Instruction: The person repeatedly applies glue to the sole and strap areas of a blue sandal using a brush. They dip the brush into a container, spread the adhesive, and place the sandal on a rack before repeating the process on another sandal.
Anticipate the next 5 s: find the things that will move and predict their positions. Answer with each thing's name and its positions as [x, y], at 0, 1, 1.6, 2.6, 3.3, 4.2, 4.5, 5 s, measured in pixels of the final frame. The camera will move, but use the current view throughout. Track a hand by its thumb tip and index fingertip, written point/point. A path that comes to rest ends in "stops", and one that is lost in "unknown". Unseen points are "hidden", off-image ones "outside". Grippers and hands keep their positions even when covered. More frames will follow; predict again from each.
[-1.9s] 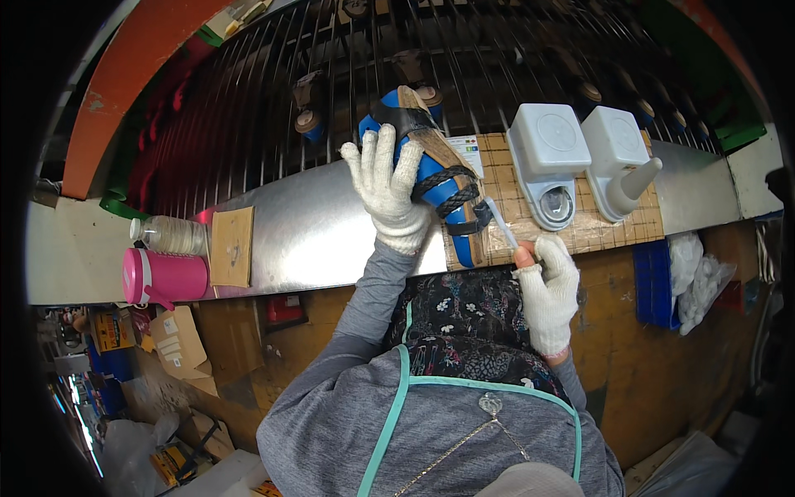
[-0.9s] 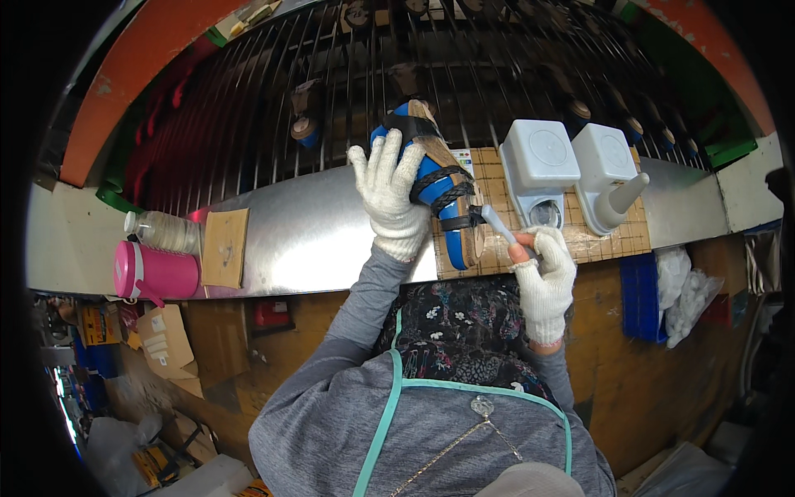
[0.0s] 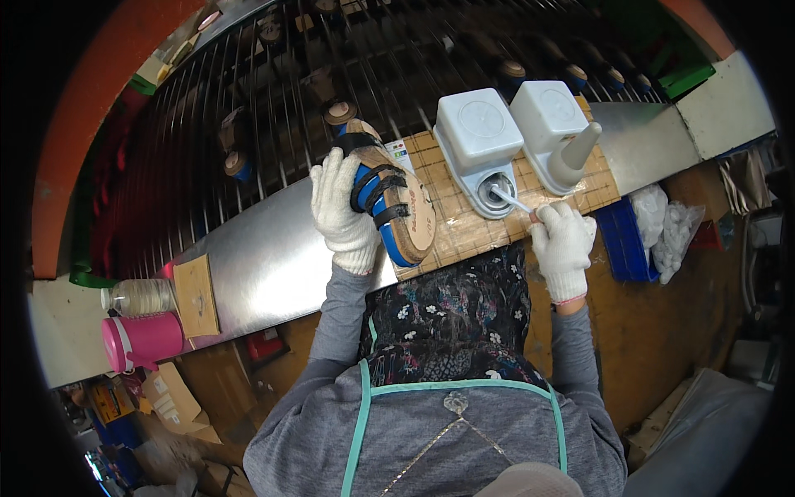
blue sandal with black straps: [385, 193] [379, 187] [390, 181] [435, 199] [448, 233] [389, 226] [388, 231] [436, 218]
white glue brush: [512, 201] [449, 215] [451, 203] [477, 167] [484, 203] [522, 196] [521, 197] [514, 191]
left hand: [382, 181]/[356, 156] [374, 187]/[352, 155] [380, 176]/[353, 143] [435, 280]/[433, 216] [440, 303]/[462, 252] [343, 213]/[385, 197] [318, 216]/[398, 202] [405, 211]/[430, 187]
right hand: [534, 221]/[538, 219] [470, 235]/[476, 226] [471, 221]/[477, 209] [491, 179]/[496, 160] [493, 206]/[496, 188] [545, 213]/[549, 210] [545, 214]/[548, 211] [534, 207]/[541, 197]

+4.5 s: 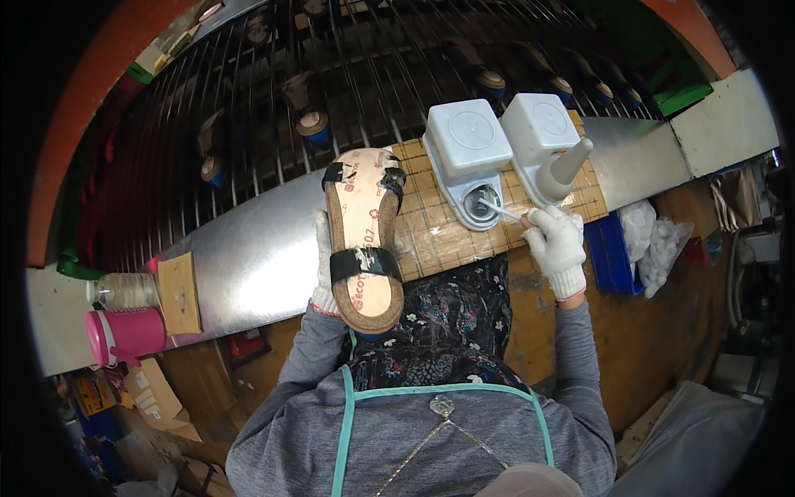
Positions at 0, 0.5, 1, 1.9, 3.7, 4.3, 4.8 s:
blue sandal with black straps: [365, 239] [413, 229] [404, 238] [404, 237] [377, 223] [375, 219] [385, 231]
white glue brush: [502, 210] [494, 205] [441, 200] [443, 208] [453, 270] [435, 248] [425, 248]
left hand: [297, 220]/[377, 210] [381, 222]/[409, 197] [397, 246]/[401, 213] [380, 228]/[404, 204] [345, 196]/[367, 188] [351, 193]/[365, 185] [357, 191]/[396, 191]
right hand: [525, 228]/[529, 225] [513, 221]/[521, 211] [465, 217]/[470, 206] [465, 220]/[469, 207] [473, 276]/[478, 267] [460, 253]/[465, 240] [445, 248]/[443, 230]

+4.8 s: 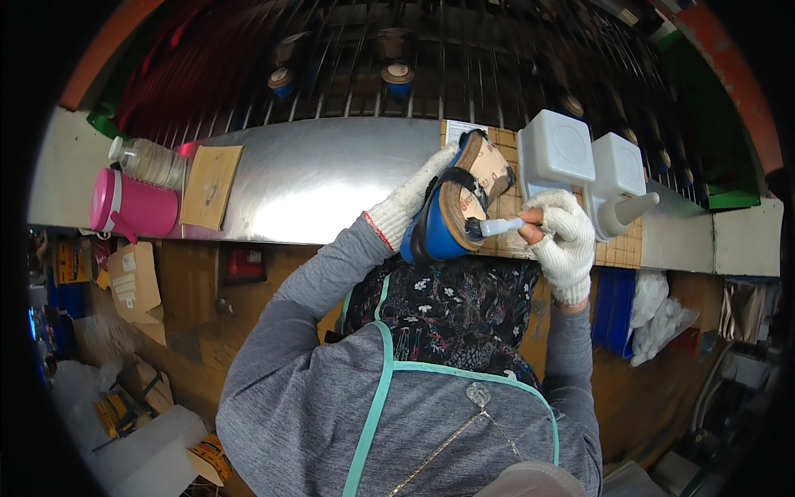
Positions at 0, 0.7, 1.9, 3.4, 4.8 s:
blue sandal with black straps: [457, 199] [465, 266] [445, 166] [441, 164] [474, 68]
white glue brush: [499, 226] [473, 230] [491, 239] [515, 191] [651, 106]
left hand: [451, 150]/[479, 168] [470, 239]/[506, 253] [432, 135]/[447, 131] [408, 131]/[452, 138] [484, 111]/[522, 135]
right hand: [518, 233]/[521, 216] [494, 225]/[494, 209] [508, 247]/[515, 240] [528, 208]/[526, 200] [635, 127]/[610, 133]

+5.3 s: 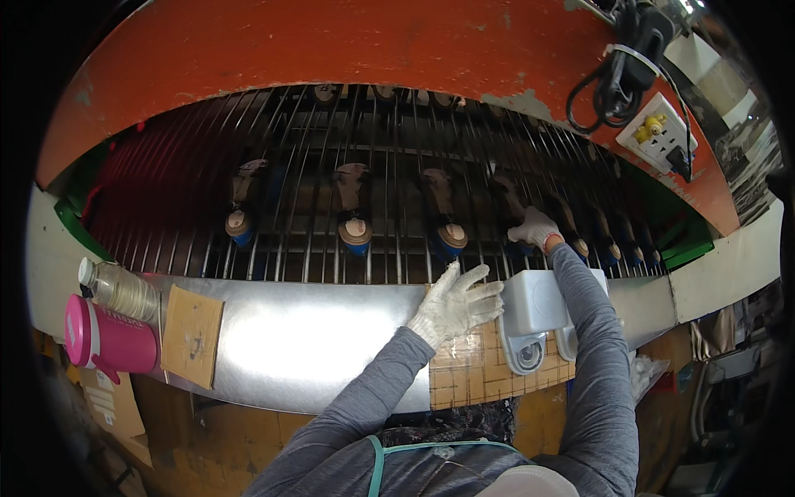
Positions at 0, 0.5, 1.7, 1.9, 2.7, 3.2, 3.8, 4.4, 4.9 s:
blue sandal with black straps: [515, 214] [523, 240] [390, 382] [392, 379] [488, 369] [480, 382] [482, 382] [483, 380] [484, 376]
white glue brush: [503, 189] [550, 196] [534, 355] [533, 358] [543, 368] [514, 343] [523, 344] [518, 360] [529, 356]
left hand: [452, 261]/[489, 270] [454, 264]/[485, 265] [429, 410]/[353, 323] [432, 396]/[358, 326] [484, 359]/[489, 343] [470, 378]/[481, 370] [470, 379]/[486, 372] [469, 374]/[490, 366] [471, 368]/[493, 364]
right hand: [510, 235]/[525, 223] [541, 236]/[542, 228] [543, 373]/[549, 370] [544, 375]/[549, 372] [553, 383]/[562, 377] [520, 366]/[520, 358] [536, 360]/[543, 351] [538, 370]/[546, 361] [549, 370]/[561, 362]

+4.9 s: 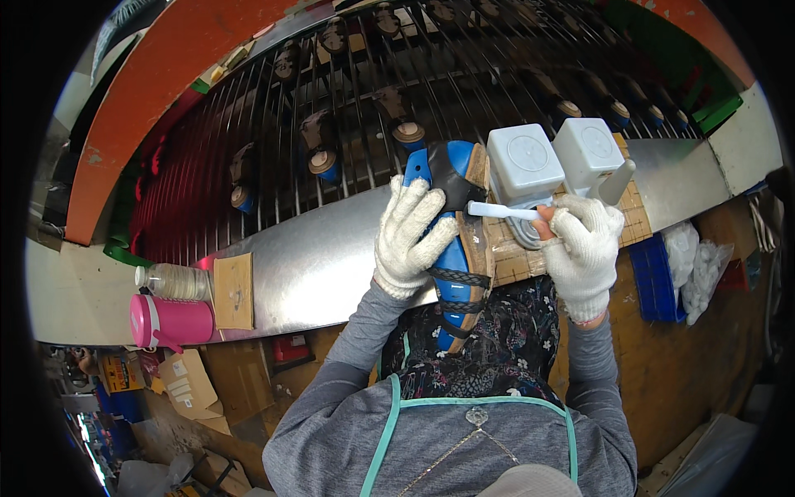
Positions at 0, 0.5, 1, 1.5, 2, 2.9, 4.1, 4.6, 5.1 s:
blue sandal with black straps: [457, 242] [449, 235] [433, 222] [430, 216] [416, 214] [418, 214] [419, 212] stops
white glue brush: [502, 211] [493, 222] [488, 241] [486, 223] [481, 252] [487, 246] [485, 254] [487, 240] [492, 242]
left hand: [453, 242]/[455, 224] [444, 231]/[442, 213] [433, 215]/[426, 199] [436, 214]/[417, 202] [428, 215]/[406, 204] [422, 213]/[410, 203] [433, 205]/[402, 187] [428, 203]/[404, 183] [428, 202]/[405, 179]
right hand: [536, 226]/[544, 211] [523, 231]/[529, 220] [517, 249]/[523, 237] [504, 245]/[502, 243] [499, 274]/[504, 268] [512, 265]/[520, 257] [495, 278]/[496, 277] [507, 261]/[516, 253] [512, 265]/[522, 257]

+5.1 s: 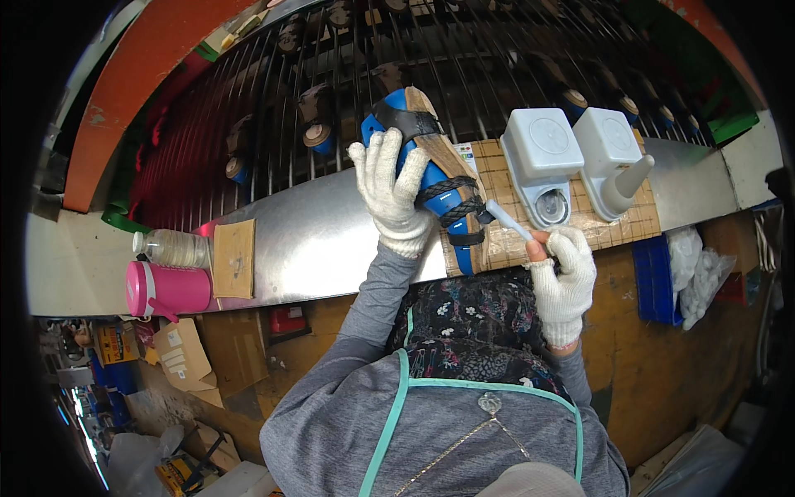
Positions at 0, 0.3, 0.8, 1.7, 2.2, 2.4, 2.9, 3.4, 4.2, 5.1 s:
blue sandal with black straps: [435, 178] [434, 177] [448, 179] [442, 177] [455, 170] [468, 174] [495, 179] [498, 215] [503, 239] [435, 205]
white glue brush: [508, 221] [506, 223] [506, 207] [514, 216] [514, 213] [522, 201] [538, 171] [535, 195] [543, 223] [553, 215]
left hand: [444, 175]/[425, 149] [444, 172]/[422, 144] [445, 173]/[426, 142] [435, 169]/[423, 140] [443, 164]/[429, 129] [463, 173]/[446, 134] [488, 249]/[478, 183] [490, 286]/[503, 232] [486, 298]/[513, 257] [495, 166]/[493, 160]
right hand: [527, 246]/[537, 240] [523, 243]/[530, 237] [519, 236]/[517, 235] [528, 240]/[537, 234] [523, 236]/[527, 226] [529, 221]/[533, 205] [547, 191]/[548, 173] [545, 210]/[548, 195] [559, 236]/[562, 228] [568, 234]/[572, 228]

